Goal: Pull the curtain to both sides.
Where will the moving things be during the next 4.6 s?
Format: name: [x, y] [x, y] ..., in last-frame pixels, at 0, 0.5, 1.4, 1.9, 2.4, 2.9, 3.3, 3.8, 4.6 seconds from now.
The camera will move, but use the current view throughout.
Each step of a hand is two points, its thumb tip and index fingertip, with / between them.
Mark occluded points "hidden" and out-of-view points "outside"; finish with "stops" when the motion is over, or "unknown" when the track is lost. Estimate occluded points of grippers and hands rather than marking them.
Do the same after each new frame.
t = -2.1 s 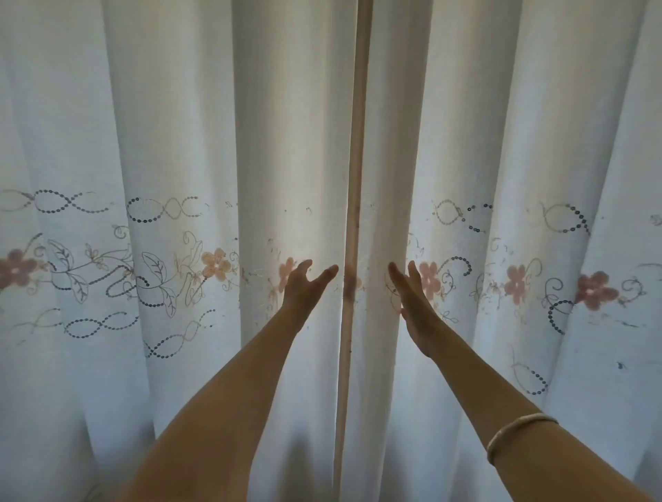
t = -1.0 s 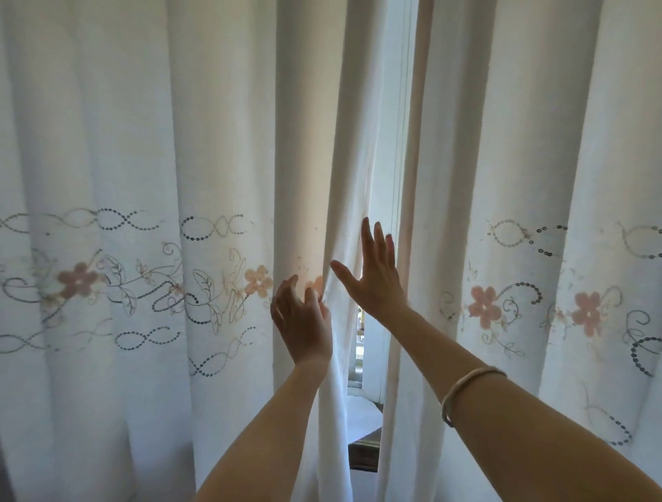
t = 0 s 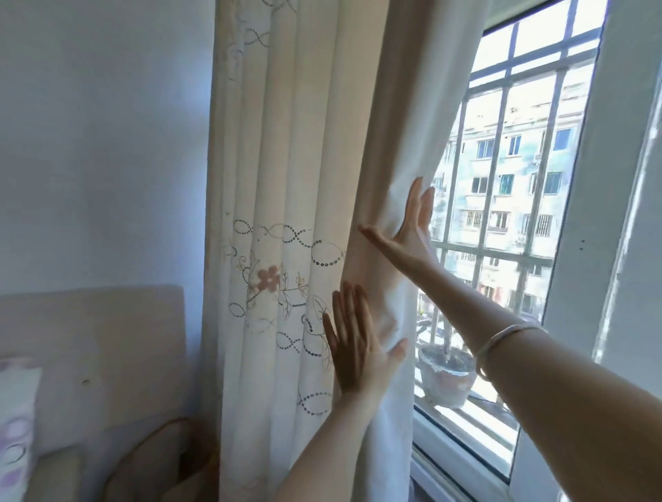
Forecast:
white floral embroidered curtain: [326, 248] [276, 226] [231, 210] [225, 197] [226, 197] [223, 192] [222, 201] [213, 202] [209, 201]
left hand: [414, 358]/[357, 302] [323, 301]/[287, 262] [240, 246]/[216, 225] [216, 236]/[206, 218] [216, 245]/[211, 234] [214, 234]/[214, 236] [215, 238]/[214, 235] [218, 243]/[205, 230] [266, 234]/[260, 214]
right hand: [356, 222]/[420, 172] [282, 207]/[326, 171] [224, 186]/[245, 168] [213, 186]/[227, 172] [218, 205]/[227, 192] [219, 206]/[224, 192] [218, 206]/[224, 193] [209, 209]/[220, 191] [270, 208]/[289, 184]

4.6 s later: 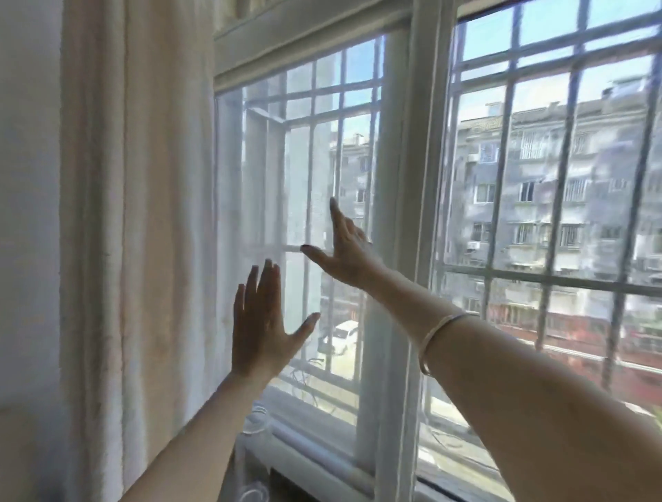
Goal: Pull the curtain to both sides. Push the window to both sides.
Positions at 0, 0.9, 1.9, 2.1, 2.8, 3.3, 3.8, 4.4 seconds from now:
left hand: [318, 309]/[275, 258] outside unknown
right hand: [301, 244]/[333, 192] outside unknown

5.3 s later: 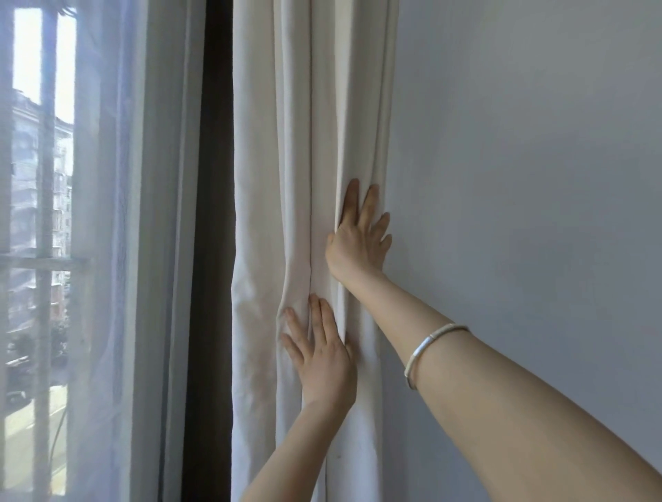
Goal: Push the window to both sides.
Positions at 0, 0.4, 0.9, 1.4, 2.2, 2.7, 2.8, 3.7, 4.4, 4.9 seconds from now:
white floral embroidered curtain with tan edge: [308, 248] [315, 239] [332, 251] hidden hidden hidden hidden hidden hidden hidden
left hand: [337, 330]/[313, 293] [331, 336]/[307, 298] [298, 428]/[221, 345] unknown
right hand: [338, 231]/[358, 181] [335, 224]/[361, 176] [286, 224]/[344, 164] unknown

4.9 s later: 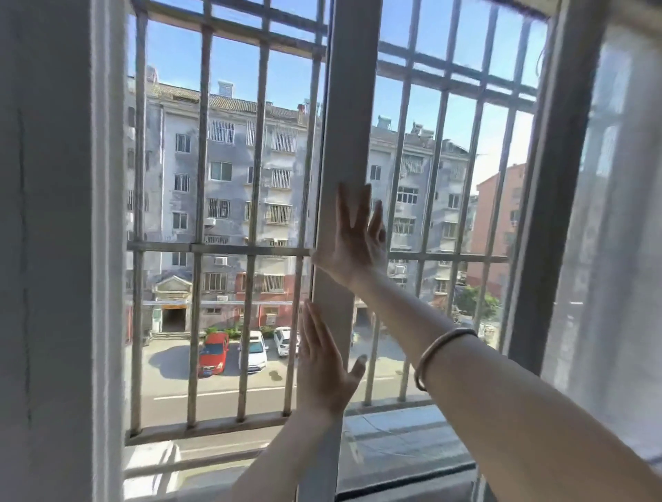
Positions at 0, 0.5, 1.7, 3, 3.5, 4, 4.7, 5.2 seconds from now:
white-framed sliding window pane: [434, 243] [451, 243] [498, 203] [496, 257] [496, 257] hidden hidden hidden
left hand: [366, 349]/[308, 304] [428, 347]/[362, 302] [527, 346]/[464, 297] [345, 359]/[305, 304] [220, 420]/[152, 346] outside outside outside
right hand: [306, 250]/[343, 177] [361, 252]/[397, 183] [461, 251]/[465, 200] [351, 275]/[378, 230] [258, 331]/[291, 271] outside outside outside

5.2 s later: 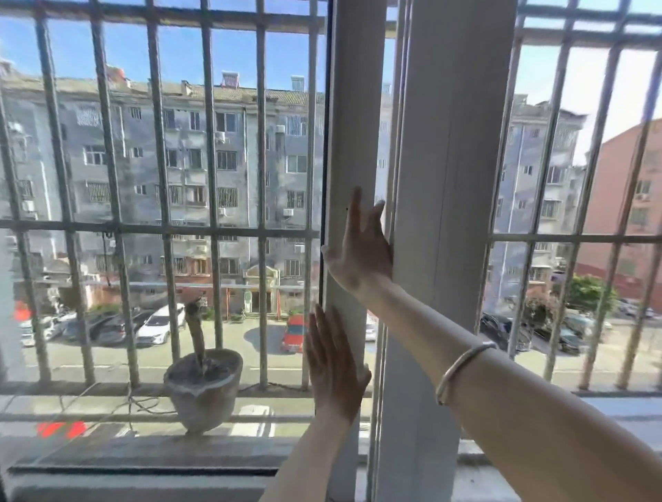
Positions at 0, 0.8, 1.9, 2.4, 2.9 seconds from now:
white-framed sliding window pane: [181, 238] [136, 224] [20, 197] outside outside
left hand: [374, 374]/[323, 302] [275, 367]/[233, 296] [82, 349]/[42, 279] [26, 338]/[1, 262] [9, 330]/outside
right hand: [324, 241]/[359, 183] [223, 239]/[270, 189] [23, 224]/[31, 168] outside outside

